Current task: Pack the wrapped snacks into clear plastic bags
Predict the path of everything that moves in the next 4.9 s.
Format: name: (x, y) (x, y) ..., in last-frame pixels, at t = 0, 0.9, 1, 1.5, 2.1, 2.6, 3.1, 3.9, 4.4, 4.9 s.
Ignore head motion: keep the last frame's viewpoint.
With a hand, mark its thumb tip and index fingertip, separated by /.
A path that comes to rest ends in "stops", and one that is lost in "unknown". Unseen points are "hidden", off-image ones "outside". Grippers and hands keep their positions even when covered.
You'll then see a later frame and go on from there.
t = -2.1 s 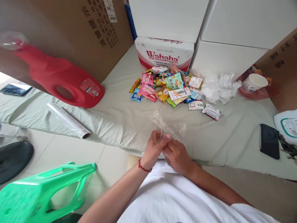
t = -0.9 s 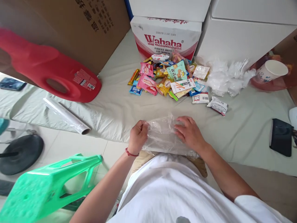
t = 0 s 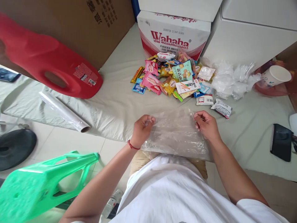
clear plastic wrap sheet: (175, 133) (182, 129) (184, 130) (181, 128) (173, 134) (183, 138) (197, 132) (192, 127) (189, 127) (177, 125)
left hand: (154, 118)/(154, 122) (153, 117)/(159, 113) (162, 119)/(170, 115) (166, 114)/(164, 106) (147, 136)/(146, 135) (164, 126)/(167, 126) (175, 114)/(171, 120) (161, 107)/(158, 110) (157, 107)/(155, 106) (155, 103)/(149, 99)
right hand: (194, 114)/(195, 117) (160, 150)/(157, 139) (158, 149)/(156, 137) (162, 159)/(156, 154) (172, 114)/(167, 113) (173, 117)/(164, 107) unknown

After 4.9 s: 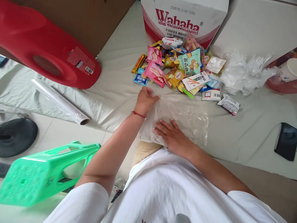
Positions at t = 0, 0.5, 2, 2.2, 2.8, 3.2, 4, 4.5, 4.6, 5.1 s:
clear plastic wrap sheet: (181, 121) (186, 124) (179, 123) (177, 123) stops
white biscuit stick packet: (196, 81) (196, 81) (192, 84) (195, 84) (186, 110) (176, 115) (171, 111) (192, 94) (185, 100) (185, 102)
green-edged cracker packet: (191, 91) (191, 91) (186, 91) (186, 90) (176, 108) (164, 116) (176, 114) (176, 114) (176, 114) (180, 104)
left hand: (158, 96)/(152, 91) (174, 112)/(178, 109) (161, 110)/(160, 99) stops
right hand: (164, 137)/(153, 131) (160, 135)/(151, 129) (198, 84)/(192, 76) (200, 89)/(192, 78) (187, 120)/(187, 109) (183, 120)/(178, 110) (177, 120)/(173, 107) (192, 105)/(195, 90) (185, 110)/(186, 95) (187, 109)/(183, 101)

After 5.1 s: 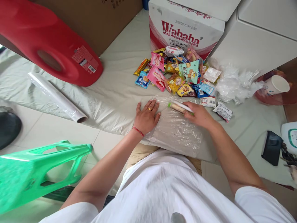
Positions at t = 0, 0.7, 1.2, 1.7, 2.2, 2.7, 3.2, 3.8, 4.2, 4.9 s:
clear plastic wrap sheet: (175, 127) (175, 127) (175, 127) (175, 127) (175, 127) (175, 127) (173, 126) (175, 121) (175, 116) (175, 112)
white biscuit stick packet: (183, 107) (173, 124) (181, 115) (174, 118) stops
green-edged cracker packet: (178, 108) hidden hidden hidden hidden hidden (164, 111) stops
light blue snack packet: (207, 88) (207, 88) (207, 88) (207, 88) (204, 87) (189, 104) (175, 117) stops
left hand: (160, 113)/(160, 103) (160, 113)/(161, 103) (160, 113)/(161, 103) (157, 111)/(158, 102) (149, 119)/(151, 111) (139, 135)/(143, 124) (142, 145)/(150, 142) (146, 106)/(144, 108) (155, 135)/(155, 122) (148, 110)/(154, 108)
right hand: (185, 113)/(181, 106) (175, 132)/(174, 117) (183, 123)/(180, 109) (198, 96)/(199, 87) (205, 93)/(205, 90) (196, 113)/(190, 105) (183, 155)/(180, 139) (196, 118)/(196, 123) (189, 111)/(194, 115) (189, 101)/(187, 99)

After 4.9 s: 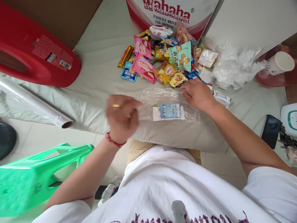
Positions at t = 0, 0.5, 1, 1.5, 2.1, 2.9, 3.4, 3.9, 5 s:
clear plastic wrap sheet: (168, 107) (171, 107) (166, 114) (163, 114) (163, 113) (177, 116) (173, 114) (178, 117) (254, 82)
white biscuit stick packet: (168, 113) (168, 113) (163, 113) (157, 114) (156, 113) (176, 115) (172, 114) (175, 128) hidden
green-edged cracker packet: (155, 106) hidden hidden hidden hidden hidden (172, 109) (179, 115) (253, 82)
left hand: (136, 108)/(142, 105) (169, 111)/(172, 112) (165, 109)/(160, 107) unknown
right hand: (183, 92)/(181, 89) (173, 94)/(171, 94) (173, 117)/(165, 114) (175, 121)/(160, 120) (176, 121)/(160, 120) (191, 109)/(193, 103) (178, 115)/(177, 116) (182, 119)/(178, 112) unknown

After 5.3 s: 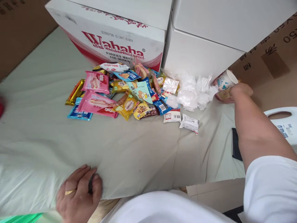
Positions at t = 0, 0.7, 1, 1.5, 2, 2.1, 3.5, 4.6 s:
clear plastic wrap sheet: (225, 95) (226, 102) stops
green-edged cracker packet: (225, 95) (226, 102) stops
clear plastic wrap sheet: (172, 101) (174, 99) (163, 129) (142, 153) (160, 149) (155, 152) (141, 160) (140, 153)
white printed paper cup: (226, 81) (228, 86) stops
left hand: (96, 175)/(96, 171) (92, 184)/(95, 181) (105, 184)/(106, 181) (141, 156)/(143, 154) (140, 166)/(135, 155) (151, 172)/(144, 155) (130, 156)/(125, 155) (116, 162)/(114, 164)
right hand: (229, 89)/(232, 89) (176, 103)/(176, 102) (162, 128)/(168, 129) (146, 158)/(148, 154) (161, 155)/(163, 152) (158, 159)/(160, 155) (147, 158)/(150, 155) (148, 163)/(153, 154)

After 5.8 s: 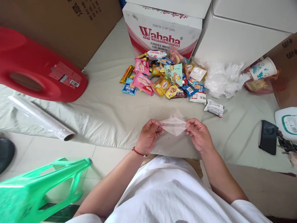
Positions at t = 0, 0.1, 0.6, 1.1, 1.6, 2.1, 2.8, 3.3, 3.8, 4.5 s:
clear plastic wrap sheet: (174, 125) (174, 122) (167, 120) (164, 123) (166, 126) (168, 128) (167, 132) (170, 129) (169, 125) (172, 130)
left hand: (160, 122)/(158, 126) (158, 121)/(155, 125) (156, 123)/(154, 127) (154, 129)/(153, 133) (163, 132)/(153, 118) (151, 117)/(152, 120) (154, 125)/(156, 130) (164, 129)/(164, 128) (148, 115)/(153, 122) (144, 122)/(142, 118)
right hand: (185, 124)/(186, 126) (191, 124)/(191, 127) (173, 133)/(173, 128) (189, 120)/(183, 115) (171, 123)/(169, 124) (197, 131)/(197, 133) (179, 125)/(180, 127) (179, 120)/(178, 123) (198, 119)/(196, 116) (205, 123)/(208, 125)

